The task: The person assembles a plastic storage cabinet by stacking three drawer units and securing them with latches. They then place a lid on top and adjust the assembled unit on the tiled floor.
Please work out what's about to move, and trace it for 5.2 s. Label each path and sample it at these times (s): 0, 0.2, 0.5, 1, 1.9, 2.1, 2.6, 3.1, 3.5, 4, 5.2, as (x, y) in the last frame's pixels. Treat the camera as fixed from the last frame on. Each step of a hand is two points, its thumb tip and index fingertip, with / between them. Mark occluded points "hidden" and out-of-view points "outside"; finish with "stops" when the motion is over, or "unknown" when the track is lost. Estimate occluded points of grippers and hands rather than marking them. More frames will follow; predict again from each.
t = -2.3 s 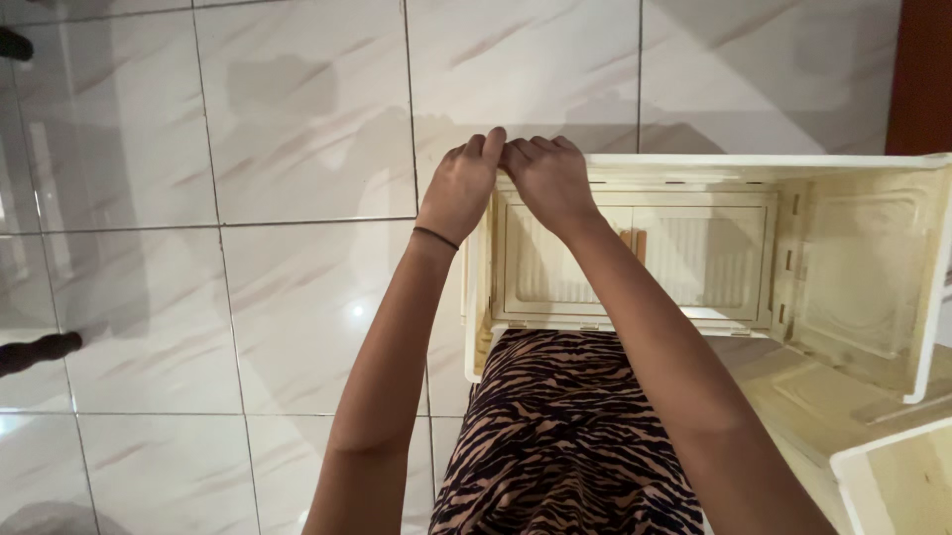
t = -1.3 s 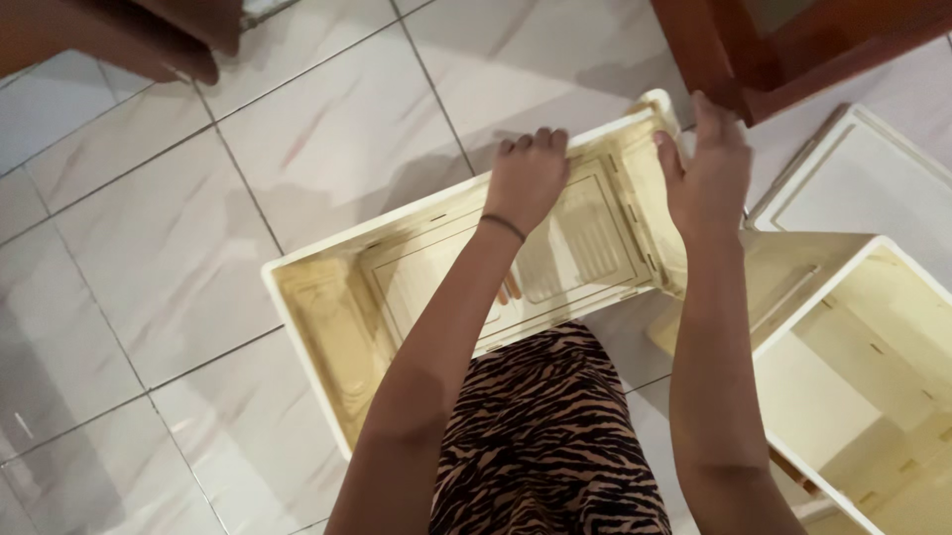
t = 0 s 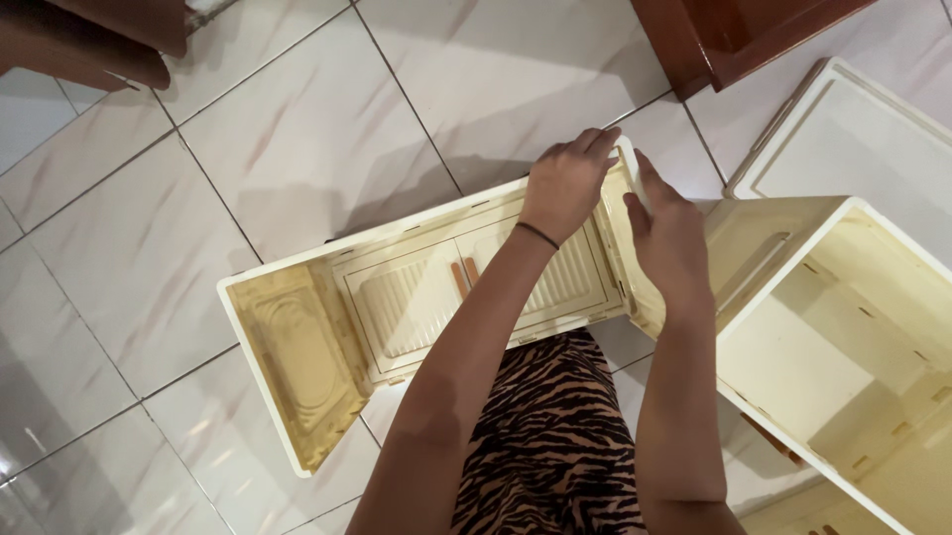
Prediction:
cream plastic cabinet unit with wheels: (439, 297) (442, 298) (441, 296) (440, 296) (450, 296) (450, 296) (490, 255) (500, 242) (496, 218) (488, 207) (435, 218)
left hand: (611, 162)/(613, 132) (619, 167)/(618, 131) (615, 161)/(618, 126) (611, 150)/(618, 132) (532, 248)/(559, 221) (459, 302)/(452, 275) (466, 347)/(442, 321) (456, 330)/(443, 303) (461, 313)/(446, 288) (454, 300)/(435, 277) (428, 298)/(408, 270)
right hand: (627, 196)/(637, 148) (642, 194)/(654, 146) (629, 197)/(642, 149) (634, 195)/(645, 145) (640, 203)/(664, 156) (592, 247)/(591, 227) (478, 276)/(494, 251) (482, 254)/(492, 218) (479, 236)/(487, 201) (475, 234)/(468, 186) (485, 293)/(480, 272)

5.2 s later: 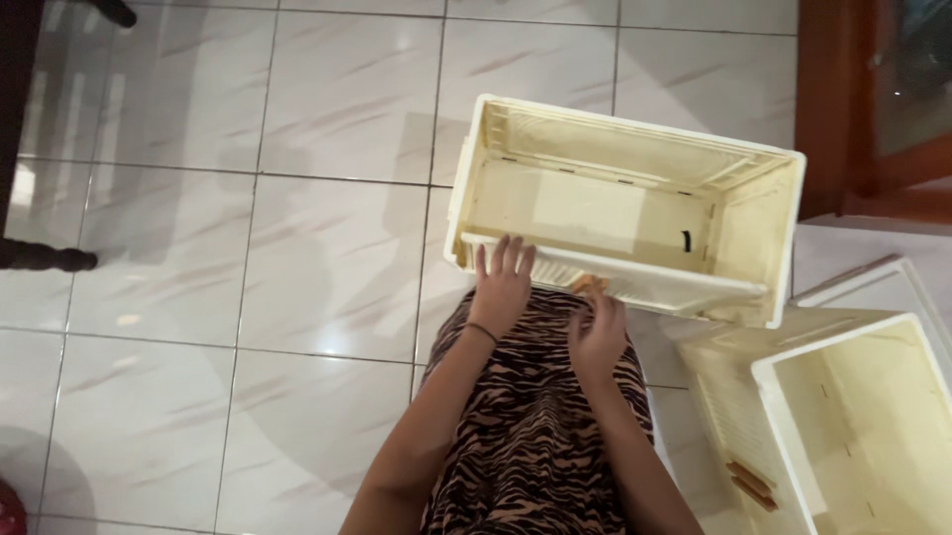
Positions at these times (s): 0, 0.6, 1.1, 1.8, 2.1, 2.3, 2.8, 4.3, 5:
cream plastic cabinet unit with wheels: (622, 211) (641, 239) (636, 246) (647, 248) (657, 252) (651, 247) (652, 240) (691, 214) (680, 210)
left hand: (524, 280)/(528, 246) (525, 350)/(536, 327) (460, 295)/(476, 275) (463, 297)/(469, 293) (463, 295)/(472, 291) (470, 301)/(472, 296) (577, 339)/(572, 323) (755, 376)/(755, 368) (752, 370)/(742, 367)
right hand: (581, 306)/(592, 285) (495, 294)/(498, 270) (488, 301)/(487, 289) (491, 306)/(487, 296) (492, 306)/(487, 291) (513, 310)/(511, 287) (624, 344)/(630, 321) (773, 381)/(795, 364) (777, 378)/(795, 362)

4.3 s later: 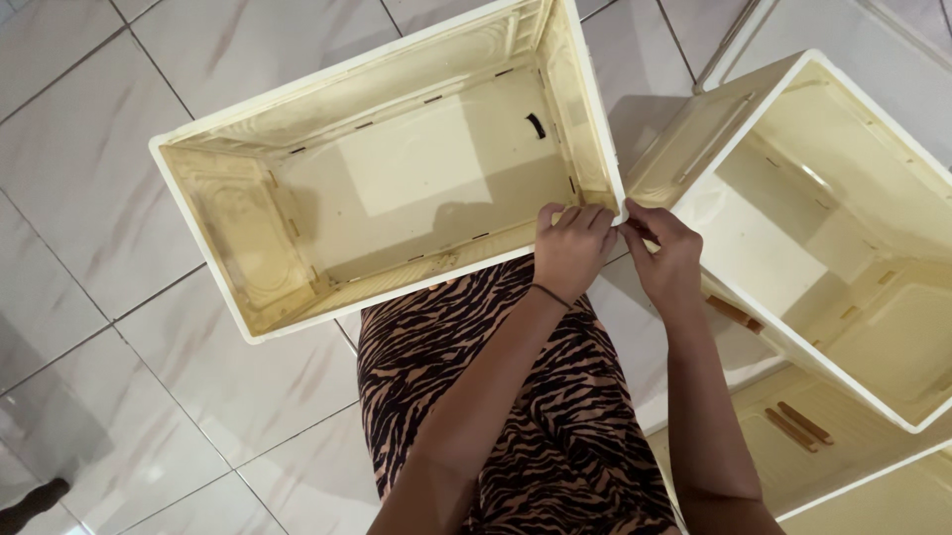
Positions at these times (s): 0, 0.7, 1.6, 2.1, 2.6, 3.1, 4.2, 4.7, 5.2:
cream plastic cabinet unit with wheels: (402, 171) (400, 170) (398, 195) (387, 206) (404, 256) (405, 257) (435, 269) stops
cream plastic cabinet unit with brown handles: (833, 468) (833, 468) (833, 468) (833, 468) (833, 468) (833, 468) (833, 468) (833, 468) (872, 480)
left hand: (612, 228)/(607, 222) (612, 223)/(601, 226) (407, 298)/(401, 285) (408, 297)/(400, 286) (404, 332)/(397, 323) (401, 328)/(396, 316) (584, 314)/(588, 279) (642, 326)/(649, 296) (782, 493)/(767, 432)
right hand: (623, 226)/(629, 199) (627, 219)/(631, 196) (602, 223)/(604, 206) (592, 199)/(594, 182) (579, 242)/(579, 230) (579, 262)/(577, 251) (754, 391)/(774, 378) (848, 470)/(875, 469) (845, 532)/outside

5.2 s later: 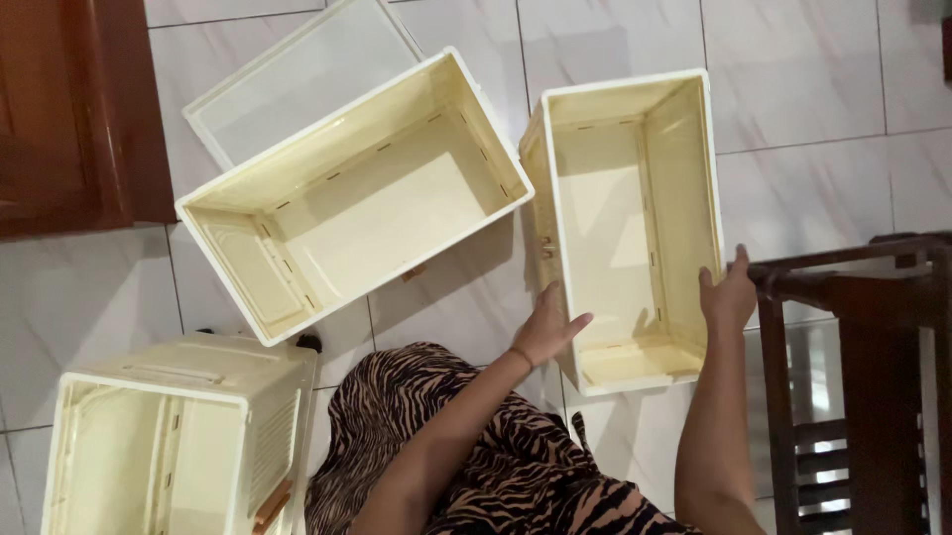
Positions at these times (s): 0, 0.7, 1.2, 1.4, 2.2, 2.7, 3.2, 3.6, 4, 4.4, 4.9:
cream plastic cabinet unit with brown handles: (625, 238) (656, 249) (586, 179) (477, 163) (45, 317) (35, 320) (51, 311) (56, 354) (71, 379) (52, 378) (55, 358)
left hand: (590, 319)/(552, 284) (588, 311)/(557, 275) (500, 298)/(482, 281) (371, 315)/(383, 281) (36, 504)/(97, 429) (13, 484)/(60, 412) outside outside outside outside outside
right hand: (704, 270)/(745, 247) (746, 280)/(758, 282) (726, 228)/(740, 232) (641, 135)/(667, 149) outside outside outside (116, 125)/(101, 113) (258, 282)/(245, 256) (223, 272)/(199, 252) (224, 257)/(194, 235)

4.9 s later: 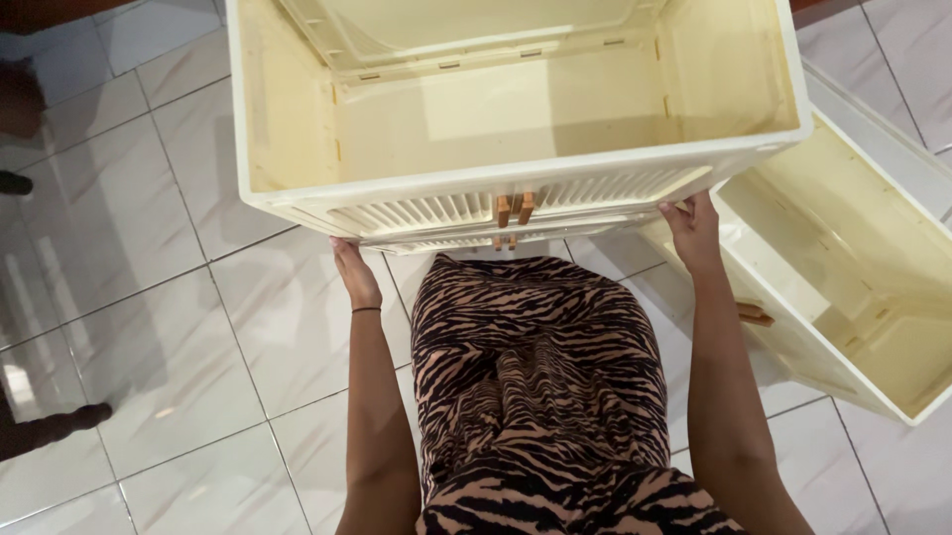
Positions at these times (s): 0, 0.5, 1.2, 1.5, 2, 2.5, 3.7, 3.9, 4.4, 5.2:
cream plastic cabinet unit with wheels: (498, 241) (498, 241) (498, 241) (498, 241) (498, 241) (494, 228) (595, 226) hidden hidden hidden
cream plastic cabinet unit with brown handles: (509, 104) (509, 100) (501, 101) (503, 98) (476, 106) (471, 97) (491, 85) (494, 87) (496, 99) (469, 95)
left hand: (331, 240)/(342, 221) (333, 239)/(343, 223) (331, 237)/(337, 227) (338, 239)/(340, 231) (609, 213)/(586, 164) (607, 204)/(579, 163) (453, 157)/(446, 148) (451, 154)/(453, 152) (602, 238)/(591, 186) (579, 246)/(544, 247)
right hand: (662, 206)/(676, 178) (651, 218)/(666, 190) (645, 213)/(662, 188) (644, 212)/(664, 187) (636, 213)/(661, 188) (635, 221)/(649, 197) (543, 296)/(541, 266) (544, 283)/(538, 262) (570, 244)/(564, 238) (561, 259)/(558, 249)

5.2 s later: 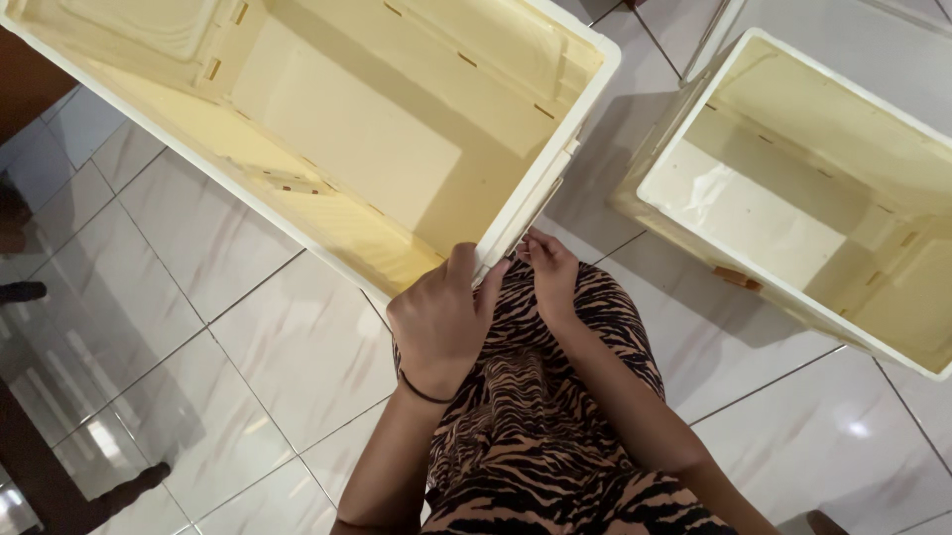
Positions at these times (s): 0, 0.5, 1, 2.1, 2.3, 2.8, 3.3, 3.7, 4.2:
cream plastic cabinet unit with wheels: hidden hidden hidden (336, 345) (280, 333) (337, 322) (341, 283) (351, 279) hidden
cream plastic cabinet unit with brown handles: (350, 111) (348, 105) (340, 115) (358, 145) (344, 144) (315, 133) (325, 97) (341, 95) (330, 105)
left hand: (505, 263)/(466, 271) (514, 258)/(472, 270) (409, 268)/(419, 222) (439, 252)/(407, 221) (464, 253)/(426, 225) (420, 250)/(363, 214) (227, 270)/(209, 264) (313, 279)/(294, 279) (439, 276)/(425, 285)
right hand: (531, 240)/(527, 228) (528, 250)/(522, 226) (502, 300)/(542, 261) (533, 290)/(533, 271) (565, 278)/(559, 257) (608, 139)/(597, 124) (530, 114)/(522, 57) (426, 216)/(402, 154) (438, 285)/(422, 228)

